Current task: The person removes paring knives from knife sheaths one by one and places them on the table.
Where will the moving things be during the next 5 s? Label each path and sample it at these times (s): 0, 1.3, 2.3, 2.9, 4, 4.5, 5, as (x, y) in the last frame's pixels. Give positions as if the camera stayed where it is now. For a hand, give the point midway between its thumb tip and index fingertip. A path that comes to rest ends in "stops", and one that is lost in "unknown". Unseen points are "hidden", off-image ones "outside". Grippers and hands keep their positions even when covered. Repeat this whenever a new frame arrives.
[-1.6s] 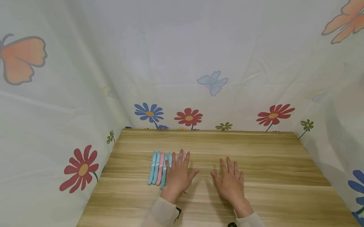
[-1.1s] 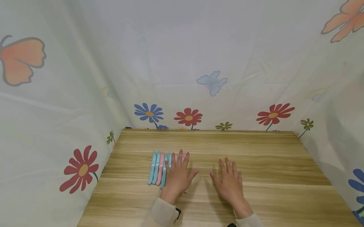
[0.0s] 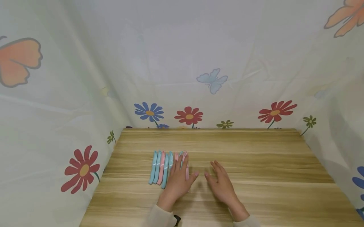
pink-handled paring knife: (187, 173) (187, 172) (189, 172) (192, 173) (199, 174) (203, 175) (208, 176)
pink knife sheath: (185, 157) (185, 160) (188, 160) (191, 161) (197, 160) (203, 161) (207, 161)
left hand: (195, 161) (192, 171) (192, 169) (192, 171) (199, 173) (205, 175) (210, 177)
right hand: (210, 165) (196, 175) (196, 178) (200, 180) (205, 177) (207, 176) (211, 178)

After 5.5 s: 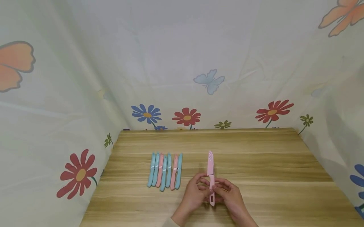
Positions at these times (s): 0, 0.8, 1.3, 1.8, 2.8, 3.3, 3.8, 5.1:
left hand: (213, 180) (214, 182) (215, 182) (212, 173) (214, 164) (213, 164) (214, 164) (213, 161)

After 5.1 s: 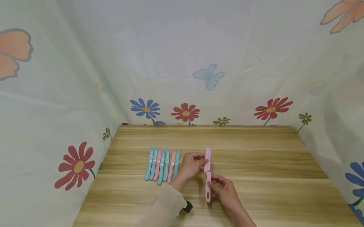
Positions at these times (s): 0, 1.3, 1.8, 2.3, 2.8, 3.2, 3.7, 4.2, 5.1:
pink-handled paring knife: (209, 175) (206, 175) (206, 174) (207, 175) (208, 175) (208, 177) (208, 180) (209, 184) (209, 190)
pink knife sheath: (208, 160) (205, 159) (205, 158) (206, 158) (207, 158) (207, 156) (206, 154) (206, 154) (204, 152)
left hand: (210, 157) (207, 156) (208, 154) (208, 154) (210, 154) (210, 153) (208, 151) (209, 151) (206, 149)
right hand: (210, 178) (207, 177) (208, 177) (208, 178) (210, 179) (210, 180) (209, 184) (210, 187) (211, 195)

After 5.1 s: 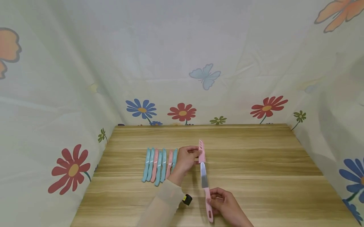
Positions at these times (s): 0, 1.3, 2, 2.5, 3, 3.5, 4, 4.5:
pink-handled paring knife: (206, 190) (225, 177) (238, 155) (241, 150) stops
pink knife sheath: (201, 152) (203, 154) (206, 155) (211, 157) (214, 158) (220, 156) (228, 153) (234, 151)
left hand: (203, 149) (205, 151) (208, 152) (213, 154) (216, 156) (221, 154) (230, 151) (235, 151)
right hand: (209, 194) (226, 180) (240, 158) (244, 152) (244, 149) stops

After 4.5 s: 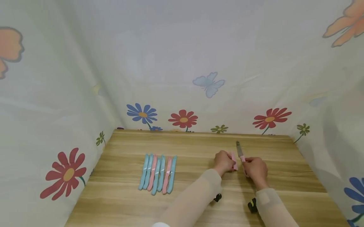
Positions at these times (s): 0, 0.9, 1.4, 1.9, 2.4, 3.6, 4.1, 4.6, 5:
left hand: (235, 161) (234, 159) (234, 159) (235, 159) (234, 160) (214, 168) (203, 169) (195, 174) (187, 176)
right hand: (245, 159) (246, 159) (246, 159) (246, 159) (247, 160) (224, 167) (213, 168) (204, 172) (196, 178)

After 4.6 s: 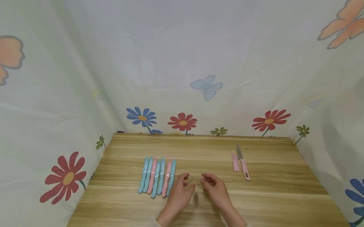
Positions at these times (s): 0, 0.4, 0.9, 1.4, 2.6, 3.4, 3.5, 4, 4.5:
light blue sheathed paring knife: (172, 176) (172, 176) (172, 176) (173, 177) (173, 178) (175, 181) (175, 181) (177, 181) (180, 183)
left hand: (195, 176) (186, 178) (180, 181) (180, 181) (181, 179) (177, 181) (177, 181) (180, 182) (184, 185)
right hand: (204, 175) (195, 180) (184, 182) (180, 184) (181, 185) (183, 185) stops

